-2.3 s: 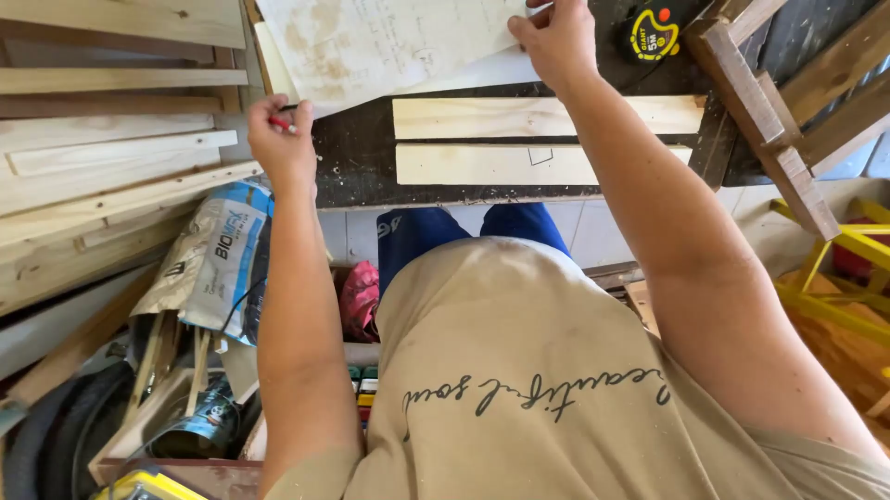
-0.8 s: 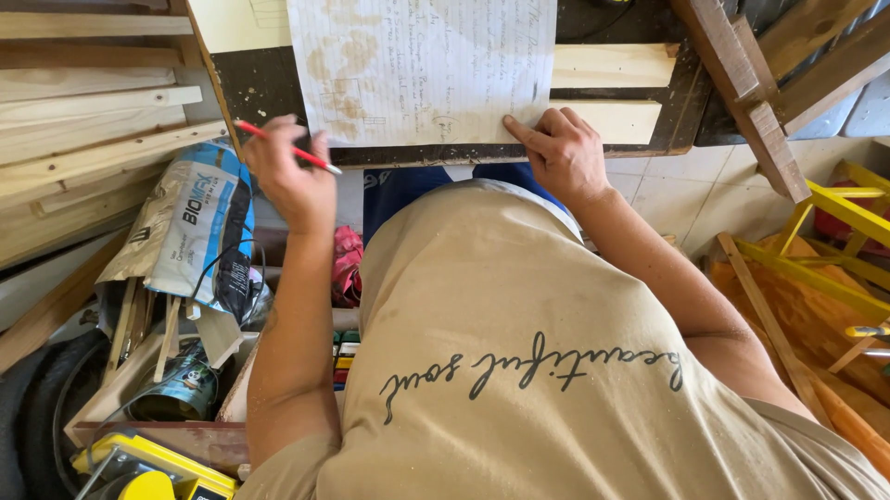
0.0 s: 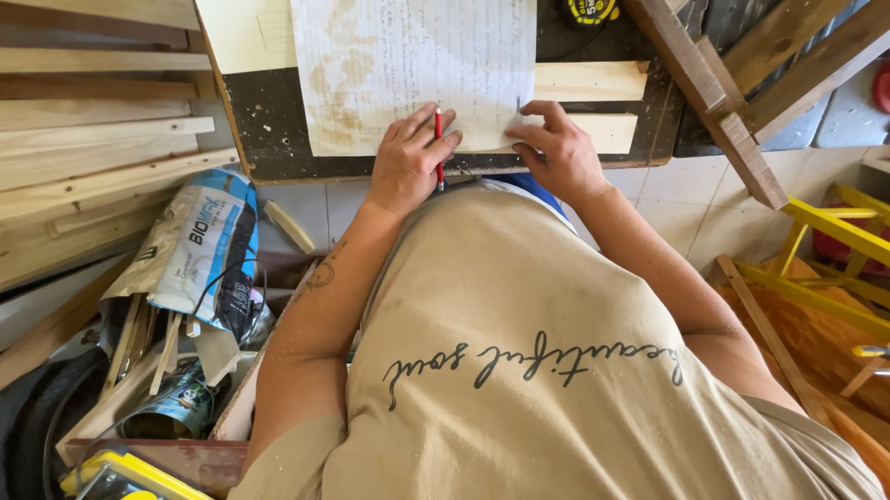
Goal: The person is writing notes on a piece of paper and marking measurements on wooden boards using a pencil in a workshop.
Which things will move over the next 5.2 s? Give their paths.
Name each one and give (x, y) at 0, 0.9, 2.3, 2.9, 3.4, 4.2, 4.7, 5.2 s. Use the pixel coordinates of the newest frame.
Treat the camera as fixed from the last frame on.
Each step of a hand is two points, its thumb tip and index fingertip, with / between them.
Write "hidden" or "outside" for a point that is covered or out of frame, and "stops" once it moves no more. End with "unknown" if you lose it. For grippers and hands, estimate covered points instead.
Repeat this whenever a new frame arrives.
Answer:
red pencil: (439, 146) (440, 148) (442, 158) (442, 159) (443, 157) (444, 161) (443, 161) (280, 126)
left hand: (451, 152)/(460, 138) (457, 147)/(457, 141) (464, 160)/(456, 154) (459, 154)/(456, 153) (456, 152)/(457, 154) (457, 151)/(457, 153) (457, 152)/(456, 154) (308, 111)/(293, 103)
right hand: (517, 145)/(509, 131) (522, 136)/(506, 128) (509, 154)/(504, 152) (516, 154)/(515, 154) (513, 155)/(506, 153) (501, 150)/(491, 148) stops

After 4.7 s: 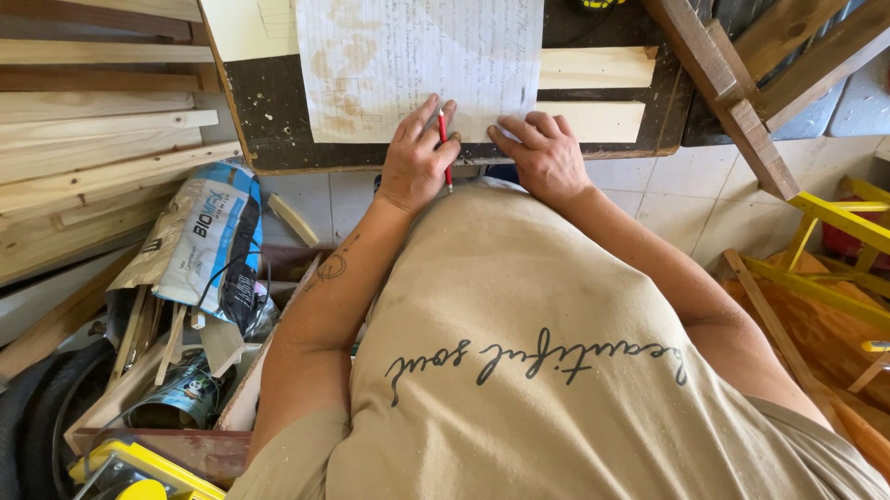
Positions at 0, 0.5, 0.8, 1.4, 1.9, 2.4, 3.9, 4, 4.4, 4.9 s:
stained handwritten sheet of paper: (421, 56) (420, 55) (415, 65) (493, 55) (502, 34) (486, 37) (454, 69) (459, 65) (454, 59) (455, 57)
red pencil: (445, 149) (280, 112) (274, 111) (426, 78) (577, 71) (560, 71) (326, 104) stops
left hand: (460, 139)/(459, 142) (308, 97)/(292, 89) (309, 99)/(293, 98) (453, 86)/(445, 92) (601, 74)/(587, 66) (586, 80)/(568, 71) (357, 113)/(338, 112) (360, 116)/(337, 117) stops
right hand: (511, 139)/(491, 134) (524, 149)/(492, 129) (520, 148)/(492, 132) (505, 155)/(492, 137) (513, 157)/(507, 156) (514, 158)/(510, 174) (565, 132)/(578, 118) (563, 138)/(579, 127) (591, 84)/(601, 70) (557, 13)/outside

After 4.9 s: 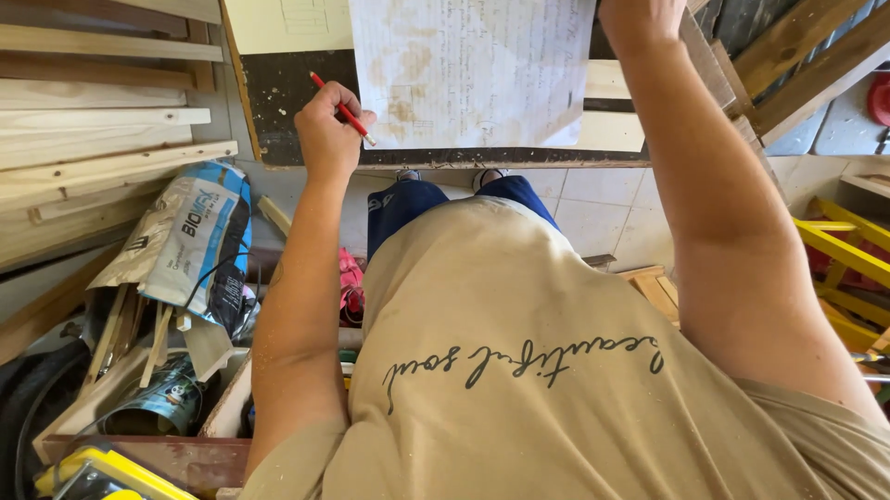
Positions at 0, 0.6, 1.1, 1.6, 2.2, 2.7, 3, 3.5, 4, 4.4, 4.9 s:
red pencil: (342, 108) (338, 108) (334, 103) (343, 135) (345, 140) (341, 138) (338, 135) (338, 136) (343, 144) stops
left hand: (373, 116)/(355, 119) (371, 115)/(354, 112) (364, 107)/(347, 106) (385, 144)/(358, 130) (380, 142)/(357, 130) (368, 134)/(358, 130) (365, 130)/(358, 132) (373, 136)/(357, 130) (366, 149)/(357, 126) (358, 151)/(365, 139) (381, 144)/(360, 124)
right hand: (575, 25)/(554, 9) (516, 145)/(495, 137) (510, 142)/(489, 146) (501, 145)/(488, 146) (496, 145)/(493, 148) (493, 147)/(490, 147) (495, 147)/(490, 147) (496, 145)/(494, 145) (493, 146)/(493, 148) (491, 146)/(486, 146) (460, 145)/(453, 147)

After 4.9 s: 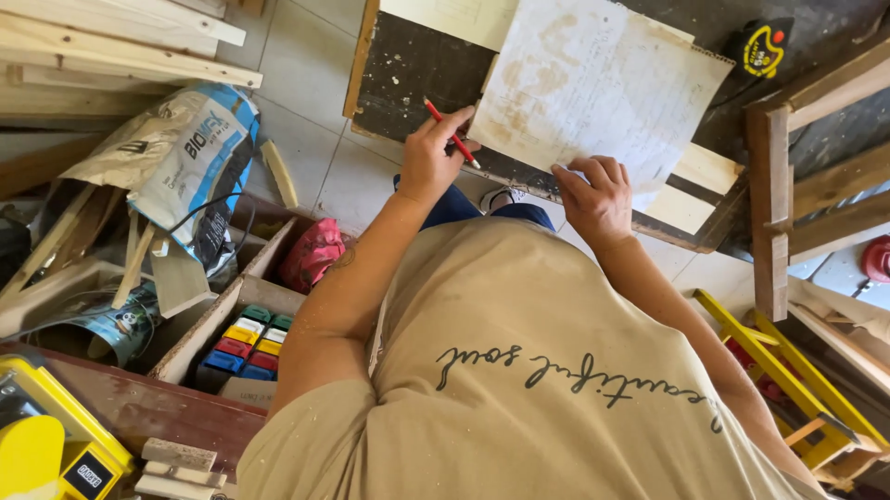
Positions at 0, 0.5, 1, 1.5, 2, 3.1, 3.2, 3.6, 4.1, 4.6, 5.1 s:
stained handwritten sheet of paper: (601, 97) (593, 93) (596, 108) (595, 113) (598, 109) (605, 103) (612, 100) (589, 228) (572, 209) (589, 97) (592, 98)
red pencil: (452, 133) (452, 132) (453, 133) (453, 134) (456, 134) (505, 25) (512, 32) (498, 147) (483, 107) (578, 151) (604, 154)
left hand: (482, 144)/(475, 118) (482, 144)/(475, 115) (473, 141)/(477, 117) (476, 141)/(478, 120) (480, 142)/(483, 119) (527, 47)/(525, 28) (534, 49)/(531, 29) (520, 190)/(498, 172) (514, 149)/(484, 133) (608, 153)/(620, 144) (623, 151)/(624, 153)
right hand: (562, 172)/(556, 171) (557, 169)/(554, 170) (585, 179)/(580, 177) (607, 191)/(600, 190) (610, 200)/(606, 185) (570, 227)/(600, 177) (570, 226)/(599, 176) (561, 229)/(579, 211) (559, 228)/(575, 241) (572, 224)/(601, 171) (575, 221)/(603, 171)

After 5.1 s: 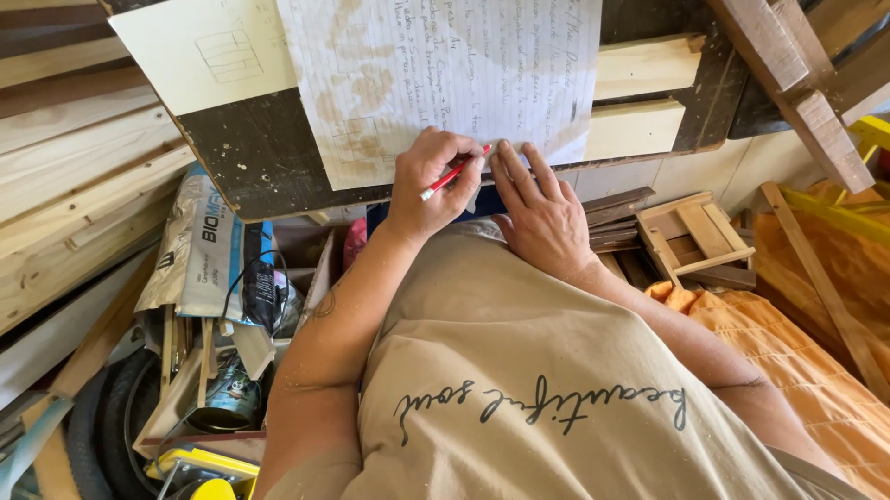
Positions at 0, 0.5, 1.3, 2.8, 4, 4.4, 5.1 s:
red pencil: (456, 171) (471, 171) (477, 171) (474, 161) (462, 158) (442, 172) (445, 175)
left hand: (478, 155)/(481, 156) (493, 157)/(494, 156) (500, 156)/(499, 157) (500, 149)/(497, 152) (487, 145)/(487, 146) (465, 157)/(463, 157) (470, 162)/(470, 162)

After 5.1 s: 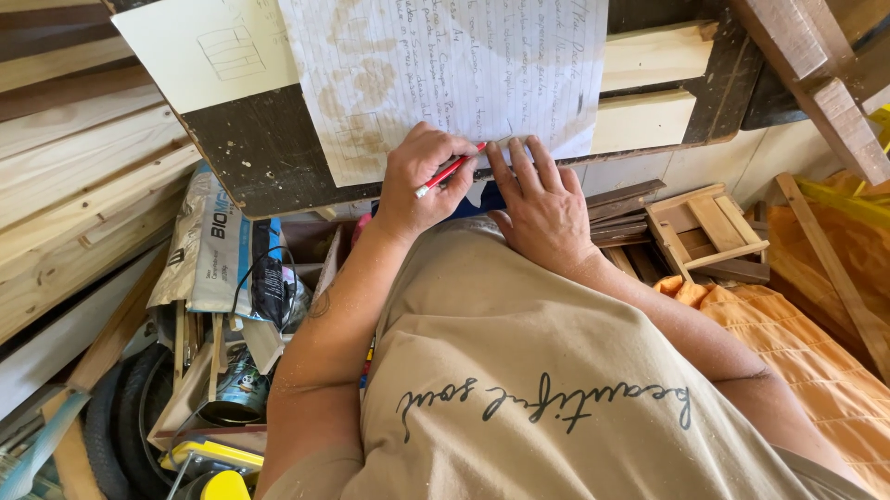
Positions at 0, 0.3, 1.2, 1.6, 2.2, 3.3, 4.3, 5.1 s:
stained handwritten sheet of paper: (448, 72) (448, 73) (451, 71) (468, 94) (561, 201) (449, 77) stops
red pencil: (451, 169) (460, 170) (268, 78) (285, 196) (452, 303) (406, 209) (441, 162) (446, 171)
left hand: (475, 156)/(475, 156) (484, 157)/(485, 156) (318, 63)/(280, 57) (355, 189)/(308, 176) (472, 306)/(466, 312) (431, 187)/(437, 177) (458, 150)/(462, 151) (461, 154)/(467, 156)
right hand: (496, 212)/(489, 147) (498, 215)/(499, 145) (496, 214)/(494, 146) (499, 215)/(493, 150) (523, 234)/(520, 180) (493, 210)/(478, 143) (498, 219)/(481, 153) (499, 220)/(478, 156)

